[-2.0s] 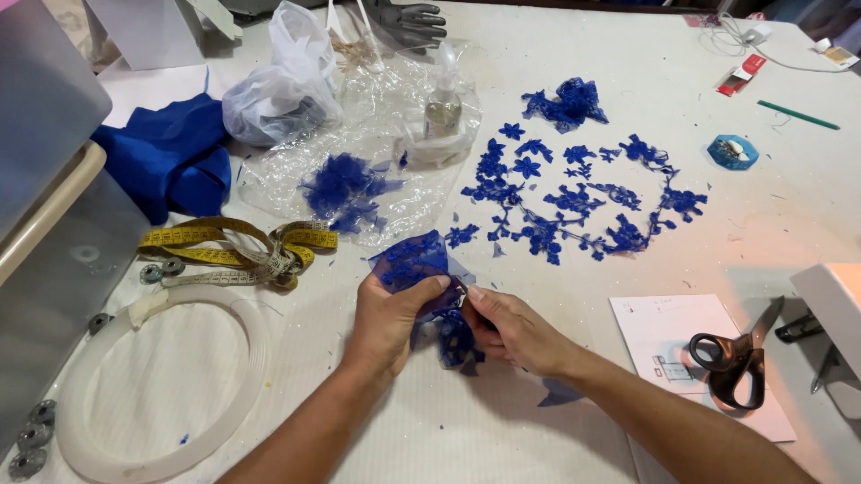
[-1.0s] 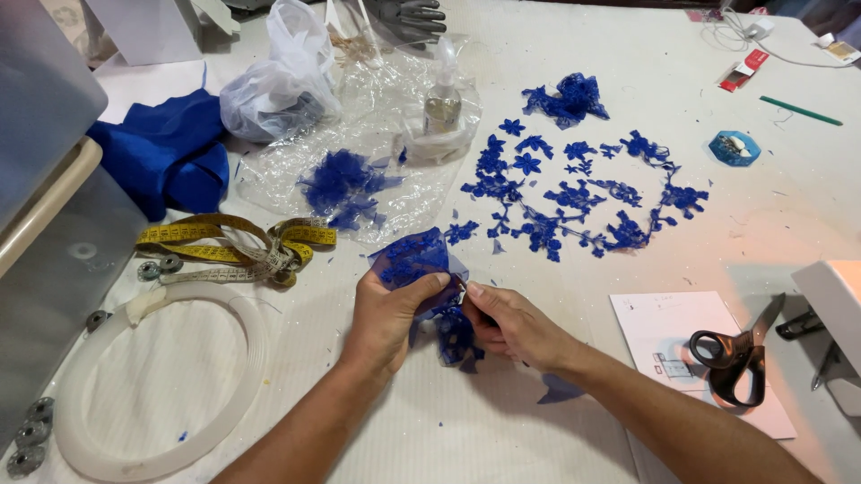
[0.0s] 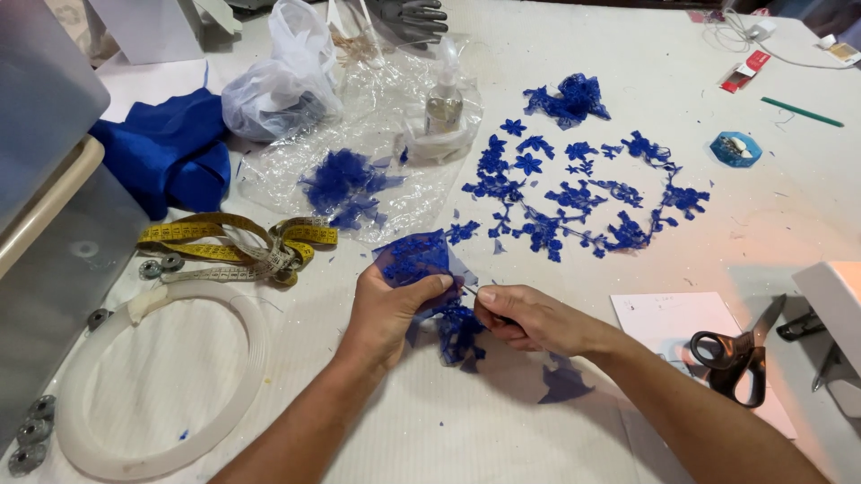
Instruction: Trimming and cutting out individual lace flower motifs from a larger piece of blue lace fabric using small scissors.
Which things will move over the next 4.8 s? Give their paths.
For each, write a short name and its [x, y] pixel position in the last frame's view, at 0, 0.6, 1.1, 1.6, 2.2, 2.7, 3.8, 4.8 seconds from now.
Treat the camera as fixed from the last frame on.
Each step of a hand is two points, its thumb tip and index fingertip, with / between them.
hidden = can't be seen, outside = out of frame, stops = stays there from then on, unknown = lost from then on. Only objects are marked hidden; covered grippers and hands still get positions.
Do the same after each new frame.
blue floral lace piece on sheer mesh: [433, 289] [434, 291] [438, 292] [439, 292] [441, 293] [441, 294] [442, 293] [448, 301]
left hand: [456, 277]/[432, 263] [456, 277]/[434, 265] [461, 282]/[437, 269] [462, 281]/[438, 269] [466, 284]/[440, 271] [468, 286]/[440, 273] [470, 286]/[444, 271] [440, 249]/[459, 260]

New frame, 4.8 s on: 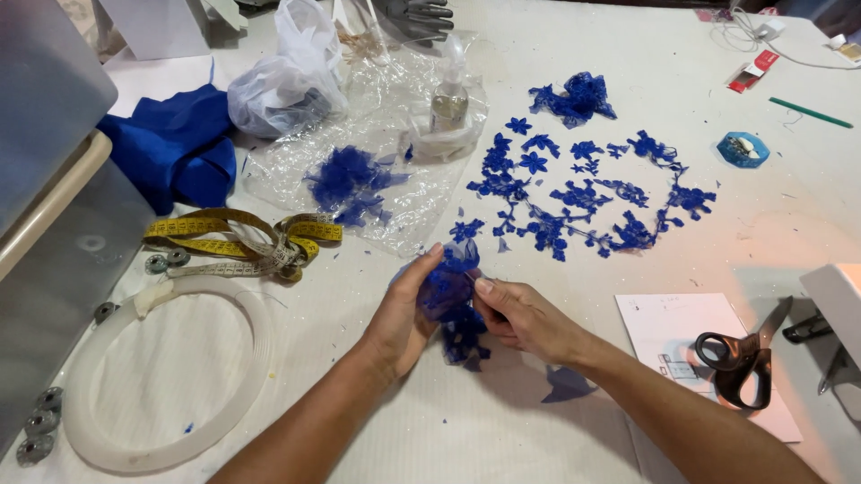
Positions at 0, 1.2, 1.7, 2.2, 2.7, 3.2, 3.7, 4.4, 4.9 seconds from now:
left hand: [446, 247]/[465, 258] [467, 270]/[450, 265] [465, 272]/[445, 262] stops
right hand: [481, 276]/[491, 323] [481, 277]/[488, 327] [477, 276]/[477, 325] stops

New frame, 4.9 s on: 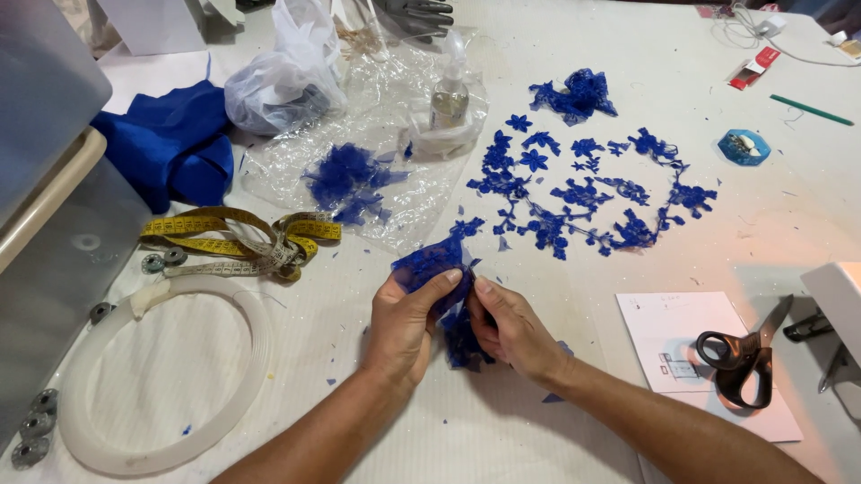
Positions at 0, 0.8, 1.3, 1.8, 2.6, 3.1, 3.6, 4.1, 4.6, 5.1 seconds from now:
small thread snips: [480, 301] [481, 300] [481, 300] [481, 302] [482, 301] [482, 301] [487, 301] [490, 302] [488, 317] [482, 323]
left hand: [467, 272]/[440, 265] [468, 274]/[443, 263] [466, 272]/[441, 259] [460, 276]/[441, 258] [465, 282]/[448, 261] [465, 281]/[448, 261] [468, 284]/[454, 260] [467, 291]/[460, 267] [468, 318]/[471, 286] [463, 325]/[467, 295]
right hand: [481, 277]/[474, 322] [481, 274]/[476, 320] [479, 275]/[480, 321] [480, 284]/[480, 328] [479, 281]/[484, 328] [479, 279]/[485, 325] [481, 280]/[492, 325] [485, 287]/[502, 329] [482, 303]/[505, 339] [480, 314]/[508, 345]

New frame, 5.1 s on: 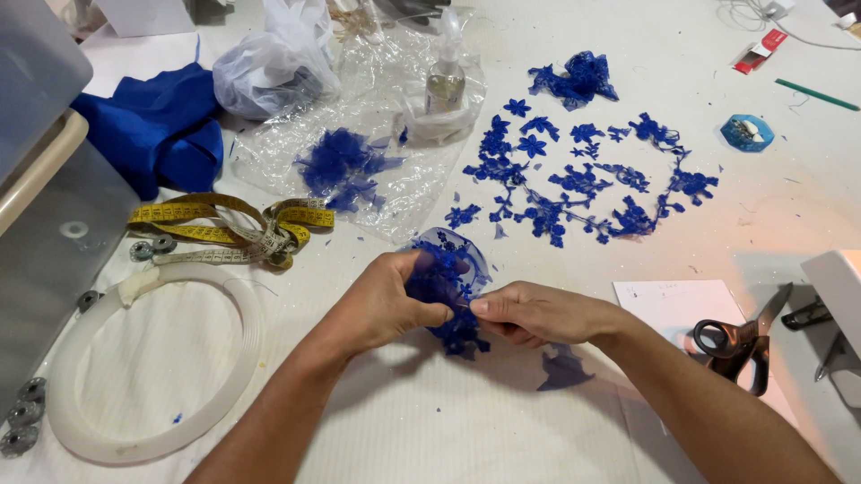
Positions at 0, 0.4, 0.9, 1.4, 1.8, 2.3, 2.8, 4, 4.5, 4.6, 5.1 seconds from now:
blue floral lace piece on sheer mesh: [448, 286] [447, 287] [448, 290] [448, 290] [442, 279] [458, 271] [449, 283] [435, 275] stops
small thread snips: [478, 312] [475, 317] [474, 322] [474, 322] [518, 280] [482, 198] [474, 192] [469, 267] stops
left hand: [458, 314]/[463, 283] [451, 323]/[460, 292] [451, 327]/[463, 296] [452, 327]/[463, 294] [460, 287]/[449, 240] [488, 287]/[472, 244] [463, 264]/[458, 250] [447, 252]/[425, 225] [441, 253]/[420, 228] stops
right hand: [476, 303]/[504, 334] [470, 310]/[503, 339] [471, 313]/[506, 342] [469, 313]/[506, 341] [503, 261]/[512, 298] [460, 225]/[449, 212] [442, 201]/[438, 200] [467, 271]/[476, 276] [463, 270]/[472, 272] [466, 263]/[476, 267] [467, 268]/[475, 275]

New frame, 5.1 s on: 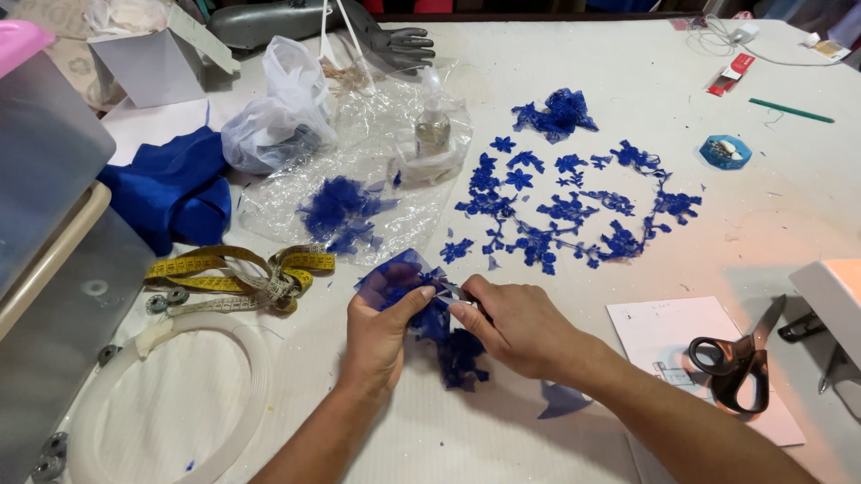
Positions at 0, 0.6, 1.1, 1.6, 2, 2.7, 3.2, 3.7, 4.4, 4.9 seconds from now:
left hand: [433, 289]/[411, 267] [434, 289]/[412, 270] [441, 293]/[420, 274] [441, 293]/[420, 276] [440, 291]/[419, 273] [442, 293]/[419, 276] [443, 293]/[421, 277] [443, 290]/[420, 271] [443, 300]/[422, 260] [442, 298]/[428, 263]
right hand: [457, 301]/[467, 307] [453, 303]/[465, 301] [456, 299]/[466, 305] [457, 292]/[470, 309] [455, 291]/[468, 312] [454, 290]/[468, 315] [453, 288]/[469, 317] [457, 288]/[470, 317] [481, 283]/[479, 326] [472, 290]/[472, 333]

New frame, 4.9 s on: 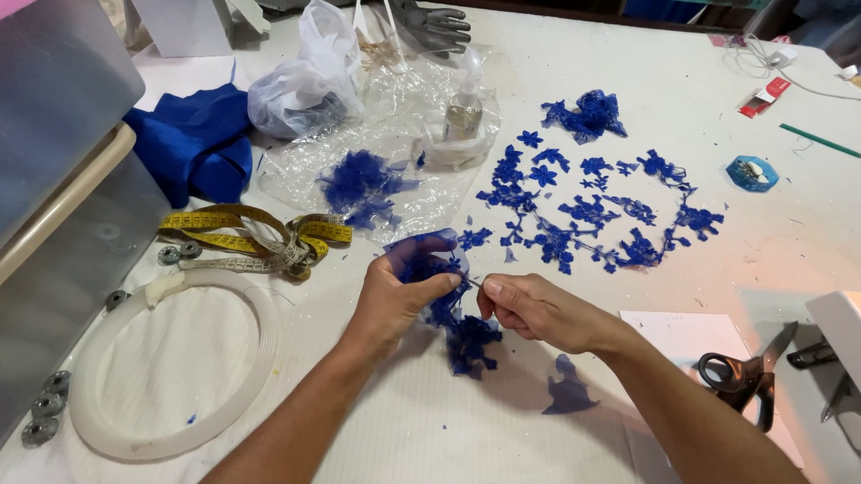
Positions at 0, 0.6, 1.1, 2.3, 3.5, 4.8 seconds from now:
left hand: [461, 283]/[451, 246] [464, 283]/[451, 245] [464, 284]/[451, 243] [464, 295]/[461, 252] [461, 282]/[443, 217] [452, 263]/[436, 240]
right hand: [492, 278]/[486, 321] [490, 276]/[485, 320] [488, 276]/[481, 319] [490, 282]/[491, 323] [493, 276]/[491, 318] [478, 267]/[462, 306]

